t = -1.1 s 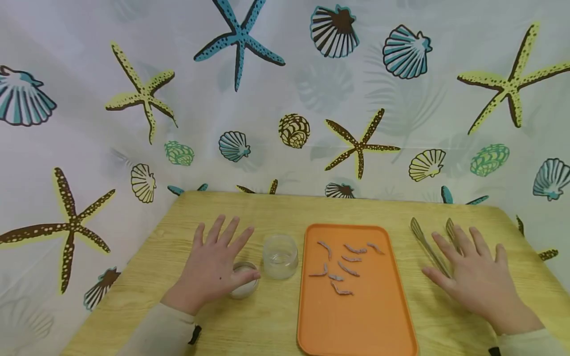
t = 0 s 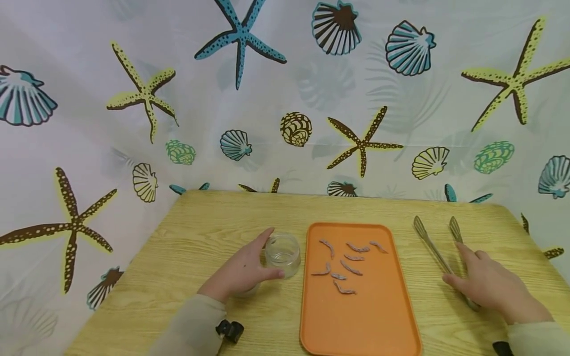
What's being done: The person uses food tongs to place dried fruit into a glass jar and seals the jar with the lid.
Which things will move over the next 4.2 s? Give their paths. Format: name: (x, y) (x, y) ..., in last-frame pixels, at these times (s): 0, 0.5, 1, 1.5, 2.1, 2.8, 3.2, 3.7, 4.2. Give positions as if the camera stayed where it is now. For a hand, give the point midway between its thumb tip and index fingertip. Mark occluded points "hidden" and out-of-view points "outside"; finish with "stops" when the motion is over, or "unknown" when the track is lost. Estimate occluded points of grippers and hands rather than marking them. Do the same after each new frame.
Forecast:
metal food tongs: (447, 253) (448, 254) (447, 233) (396, 225) (388, 252) (395, 254) (376, 252) (347, 258) (332, 260)
dried fruit strip: (358, 249) (358, 249) (358, 249) (358, 249) (360, 248) (362, 247) (344, 246) (313, 251) (300, 251)
left hand: (266, 240) (270, 241) (272, 243) (272, 244) (272, 245) (272, 245) (271, 244) (275, 250) (275, 252)
right hand: (417, 249) (422, 252) (432, 242) (385, 232) (380, 249) (384, 253) (369, 252) (347, 260) (334, 263)

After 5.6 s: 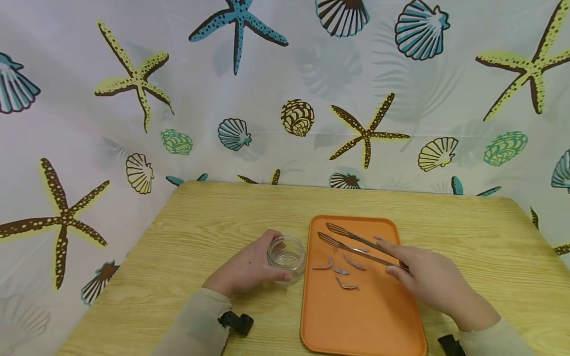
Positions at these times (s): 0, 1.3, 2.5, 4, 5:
metal food tongs: (363, 247) (356, 246) (340, 260) (357, 256) (368, 253)
dried fruit strip: hidden (306, 231) (285, 258) hidden hidden
right hand: (355, 248) (351, 251) (338, 262) (351, 257) (360, 253)

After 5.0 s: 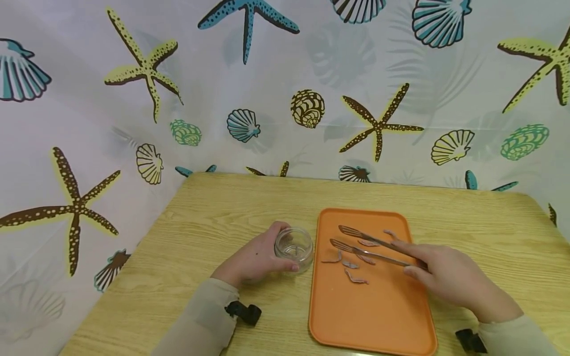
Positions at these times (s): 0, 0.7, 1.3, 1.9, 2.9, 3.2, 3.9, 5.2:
metal food tongs: (378, 248) (403, 245) (410, 240) (408, 232) (380, 243) (375, 247) (376, 248) (384, 256)
dried fruit strip: (368, 243) (374, 236) (379, 231) (375, 222) (342, 233) (337, 237) (329, 248) (329, 248)
right hand: (370, 248) (391, 244) (398, 241) (397, 235) (374, 244) (369, 248) (369, 247) (378, 254)

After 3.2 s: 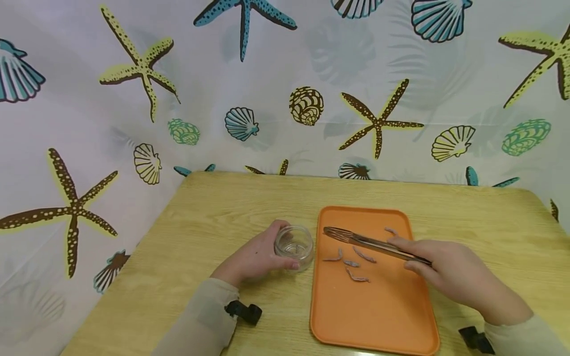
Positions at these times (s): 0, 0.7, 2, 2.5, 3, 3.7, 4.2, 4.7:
metal food tongs: (375, 245) (376, 246) (384, 255) (385, 255) (393, 259) (375, 247) (350, 251) (355, 248)
dried fruit strip: (337, 235) (330, 247) stops
short dried fruit strip: (351, 263) (351, 263) (351, 263) (351, 263) (355, 259) (337, 238) (309, 244) (300, 274)
right hand: (369, 246) (369, 246) (378, 252) (379, 252) (385, 253) (370, 246) (350, 253) (354, 250)

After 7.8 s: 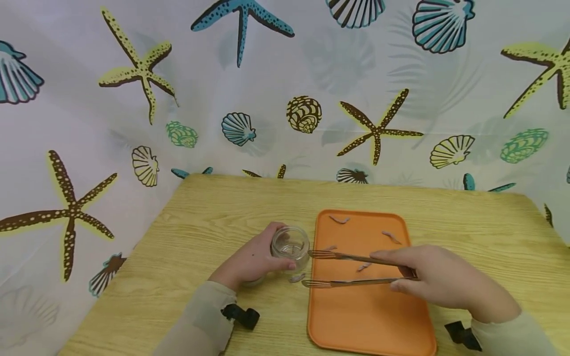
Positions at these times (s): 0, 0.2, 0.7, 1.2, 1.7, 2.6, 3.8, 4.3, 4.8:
metal food tongs: (361, 270) (351, 275) (336, 284) (326, 291) (333, 260) (335, 252) (346, 249) (370, 253) (370, 257)
short dried fruit strip: (297, 278) (297, 278) (297, 278) (291, 291) (290, 251) hidden hidden hidden hidden
right hand: (354, 262) (346, 266) (329, 271) (321, 279) (333, 257) (331, 251) (341, 248) (364, 247) (360, 250)

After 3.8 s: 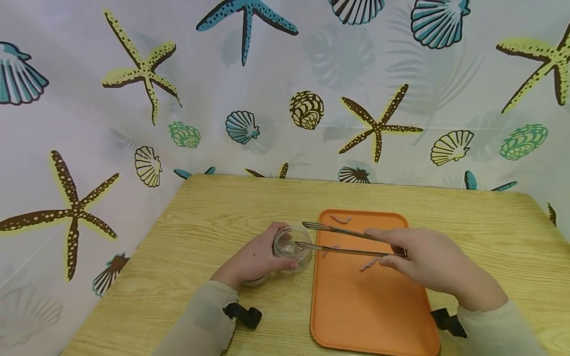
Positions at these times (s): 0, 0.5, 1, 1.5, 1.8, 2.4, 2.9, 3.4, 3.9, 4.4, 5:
metal food tongs: (351, 242) (375, 245) (374, 249) (372, 248) (371, 244) (363, 239) (351, 238) (338, 244) (340, 244) (372, 246) (375, 255)
right hand: (346, 241) (368, 240) (364, 244) (363, 246) (363, 241) (357, 239) (347, 239) (335, 244) (336, 244) (362, 242) (367, 248)

